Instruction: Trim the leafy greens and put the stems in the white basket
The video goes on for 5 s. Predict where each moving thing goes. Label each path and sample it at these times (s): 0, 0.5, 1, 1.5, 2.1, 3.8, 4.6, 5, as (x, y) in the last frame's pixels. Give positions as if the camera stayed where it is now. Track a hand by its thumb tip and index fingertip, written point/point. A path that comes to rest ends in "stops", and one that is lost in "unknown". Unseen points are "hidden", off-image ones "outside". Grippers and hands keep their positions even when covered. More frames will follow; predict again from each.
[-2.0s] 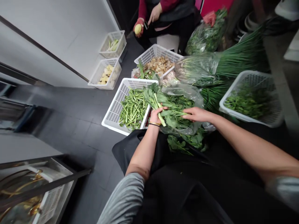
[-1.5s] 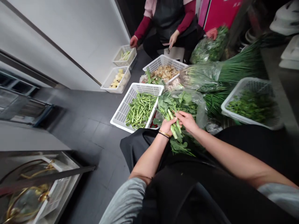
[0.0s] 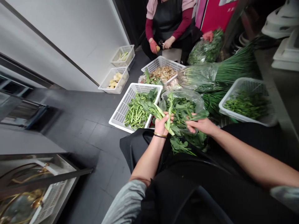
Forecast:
bunch of leafy green stalks: (160, 113) (164, 112) (170, 114) (154, 107) (165, 115) (167, 119) (164, 117) (147, 107)
left hand: (171, 116)/(168, 115) (172, 117)/(170, 115) (178, 118)/(174, 117) (163, 109)/(163, 108) (173, 116)/(174, 116) (174, 116)/(172, 118) (170, 115)/(169, 117) (157, 106)/(156, 107)
right hand: (185, 126)/(189, 130) (178, 114)/(182, 119) (179, 114)/(182, 117) (183, 124)/(184, 123) (178, 125)/(175, 123) (179, 126)/(182, 129) (179, 125)/(183, 129) (184, 131)/(185, 129)

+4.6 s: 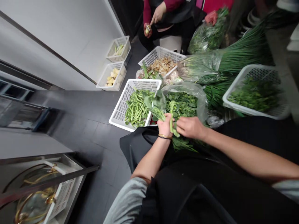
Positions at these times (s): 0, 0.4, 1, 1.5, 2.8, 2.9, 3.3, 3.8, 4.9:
bunch of leafy green stalks: (163, 114) (145, 104) (169, 108) (182, 111) (169, 113) (171, 114) (176, 118) (176, 120) (179, 115)
left hand: (170, 112)/(169, 114) (155, 104)/(154, 104) (173, 111)/(172, 113) (179, 115)/(181, 117) (168, 111)/(172, 114) (172, 112)/(174, 115) (176, 116)/(179, 121) (173, 113)/(178, 119) (181, 116)/(182, 120)
right hand: (179, 123)/(184, 126) (185, 128)/(187, 126) (182, 119)/(184, 122) (182, 115)/(182, 116) (191, 136)/(204, 140) (197, 139)/(210, 136) (178, 113)/(182, 118) (176, 118)/(184, 122) (180, 116)/(188, 119)

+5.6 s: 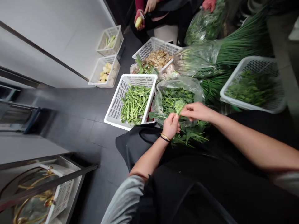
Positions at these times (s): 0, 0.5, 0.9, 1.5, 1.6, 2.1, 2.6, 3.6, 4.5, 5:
bunch of leafy green stalks: (178, 113) (175, 108) (131, 100) hidden hidden hidden hidden hidden hidden hidden
single leafy green stalk: hidden hidden hidden (174, 100) (173, 102) (170, 114) (169, 115) (168, 114) (179, 117) (141, 106)
left hand: (179, 115)/(179, 119) (173, 101)/(176, 106) (134, 96)/(133, 97) (166, 107)/(166, 108) (170, 106)/(169, 108) (171, 112)/(175, 116) (166, 111)/(171, 117) (170, 119)/(170, 122) (185, 127)/(182, 124) (147, 104)/(142, 104)
right hand: (181, 116)/(186, 119) (178, 104)/(179, 108) (228, 87)/(243, 83) (176, 105)/(178, 103) (175, 106)/(175, 103) (191, 125)/(190, 121) (177, 127)/(178, 130) (181, 132)/(184, 133) (182, 123)/(184, 124) (203, 137)/(197, 129)

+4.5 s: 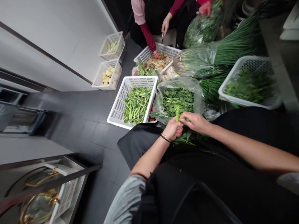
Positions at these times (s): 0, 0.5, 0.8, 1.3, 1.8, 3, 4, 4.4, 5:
single leafy green stalk: (178, 114) (141, 105) hidden hidden hidden hidden hidden hidden hidden
bunch of leafy green stalks: hidden hidden hidden (176, 104) (172, 100) (164, 110) (166, 106) (159, 110) (172, 113)
left hand: (183, 123)/(180, 120) (147, 103)/(143, 103) (157, 103)/(156, 100) (161, 105)/(161, 104) (170, 112)/(165, 96) (172, 117)/(171, 113) (176, 112)/(171, 112) (171, 111)/(167, 113) (181, 114)/(179, 114)
right hand: (180, 119)/(182, 120) (201, 134)/(196, 126) (176, 104)/(178, 99) (180, 103)/(179, 99) (181, 100)/(175, 98) (172, 108)/(178, 110) (173, 109)/(177, 115) unknown

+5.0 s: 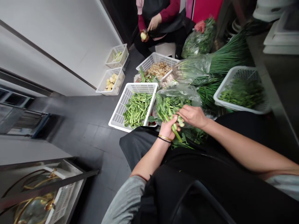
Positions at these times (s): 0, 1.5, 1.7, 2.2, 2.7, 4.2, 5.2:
bunch of leafy green stalks: (170, 116) (166, 111) (166, 112) (168, 111) (163, 114) (165, 113) (163, 108)
left hand: (178, 116)/(176, 116) (177, 122)/(170, 119) (178, 123)/(171, 120) (175, 119)/(174, 115) (170, 119)/(167, 115) (169, 121)/(171, 118) (168, 112)/(171, 111)
right hand: (178, 115)/(180, 117) (174, 119)/(182, 123) (175, 113)/(179, 119) (182, 126)/(183, 129) (176, 122)/(181, 125) (175, 107)/(180, 112) (169, 102)/(169, 104)

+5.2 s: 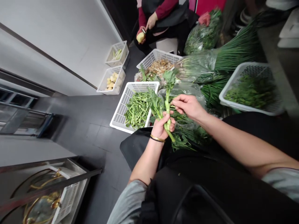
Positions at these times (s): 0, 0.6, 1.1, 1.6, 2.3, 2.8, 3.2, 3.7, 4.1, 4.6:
bunch of leafy green stalks: (165, 111) (163, 118) (165, 121) (120, 106) (168, 119) (124, 103) (174, 124) (176, 118) (171, 120) (172, 117)
left hand: (170, 116)/(174, 114) (171, 120)/(169, 118) (171, 120)/(170, 119) (133, 109)/(131, 107) (175, 117)/(179, 122) (131, 97)/(133, 101) (185, 127)/(179, 121) (176, 122)/(179, 121) (170, 118)/(174, 118) (175, 122)/(174, 122)
right hand: (172, 105)/(172, 107) (175, 119)/(176, 119) (173, 120)/(179, 123) (194, 130)/(194, 128) (177, 118)/(182, 120) (206, 136)/(209, 135) (168, 115)/(175, 118) (177, 111)/(182, 114) (185, 134)/(196, 135) (182, 121)/(187, 123)

